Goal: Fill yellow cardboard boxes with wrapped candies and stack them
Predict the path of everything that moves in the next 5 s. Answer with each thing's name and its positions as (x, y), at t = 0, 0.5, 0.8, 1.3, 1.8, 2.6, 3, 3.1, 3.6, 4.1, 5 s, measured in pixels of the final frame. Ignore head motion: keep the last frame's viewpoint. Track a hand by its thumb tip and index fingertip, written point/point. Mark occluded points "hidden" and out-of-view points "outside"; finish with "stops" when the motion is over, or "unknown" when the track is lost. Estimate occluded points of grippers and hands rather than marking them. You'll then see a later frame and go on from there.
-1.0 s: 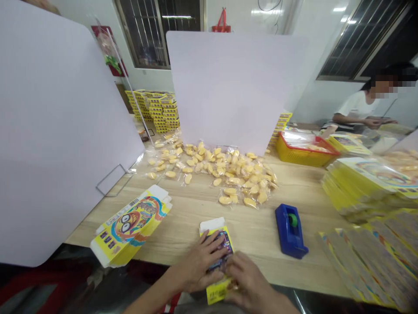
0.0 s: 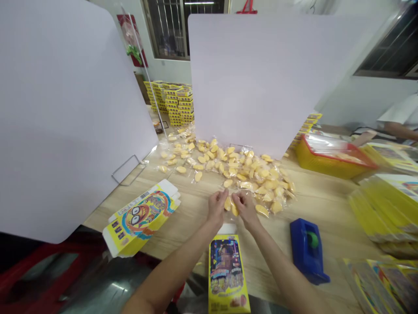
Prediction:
yellow printed candy box: (227, 270) (227, 270) (227, 270) (227, 270) (227, 270) (227, 270) (230, 277) (231, 277) (229, 282) (232, 293) (231, 293)
wrapped yellow candy: (227, 204) (219, 210) (219, 230) hidden hidden hidden hidden hidden hidden hidden hidden
wrapped yellow candy: (234, 209) (235, 214) (231, 232) hidden hidden hidden hidden hidden hidden hidden hidden
wrapped yellow candy: (245, 199) (245, 199) (245, 199) (245, 199) (243, 204) (229, 218) hidden hidden hidden hidden hidden
wrapped yellow candy: (262, 210) (262, 210) (262, 210) (258, 210) (255, 209) (240, 218) hidden hidden hidden hidden hidden
left hand: (228, 191)/(224, 200) (223, 198)/(217, 205) (222, 219)/(220, 218) (239, 205)/(233, 210) (245, 202)/(242, 199) (226, 216)/(225, 211) (233, 240)/(226, 244) (234, 248)/(230, 240) (222, 260)/(224, 244) (228, 261)/(227, 256) (225, 262)/(226, 249)
right hand: (234, 194)/(235, 202) (240, 202)/(239, 208) (233, 220)/(236, 219) (255, 212)/(254, 209) (253, 205)/(258, 207) (245, 214)/(248, 212) (235, 239)/(241, 248) (237, 243)/(240, 248) (245, 263)/(246, 248) (244, 267)/(239, 251) (249, 264)/(248, 253)

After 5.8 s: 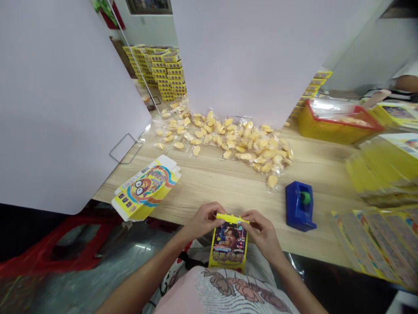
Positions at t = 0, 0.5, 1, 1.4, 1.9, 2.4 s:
yellow printed candy box: (229, 242) (239, 238) (234, 231) (234, 230) (235, 229) (230, 241)
left hand: (227, 219)/(226, 220) (234, 219)/(233, 210) (237, 210)/(237, 200) (238, 208)/(236, 200) (240, 207)/(238, 200) (251, 228)/(253, 222)
right hand: (244, 221)/(243, 223) (317, 217)/(315, 218) (309, 214)/(307, 215) (313, 213)/(311, 216) (307, 229)/(301, 231) (257, 229)/(259, 235)

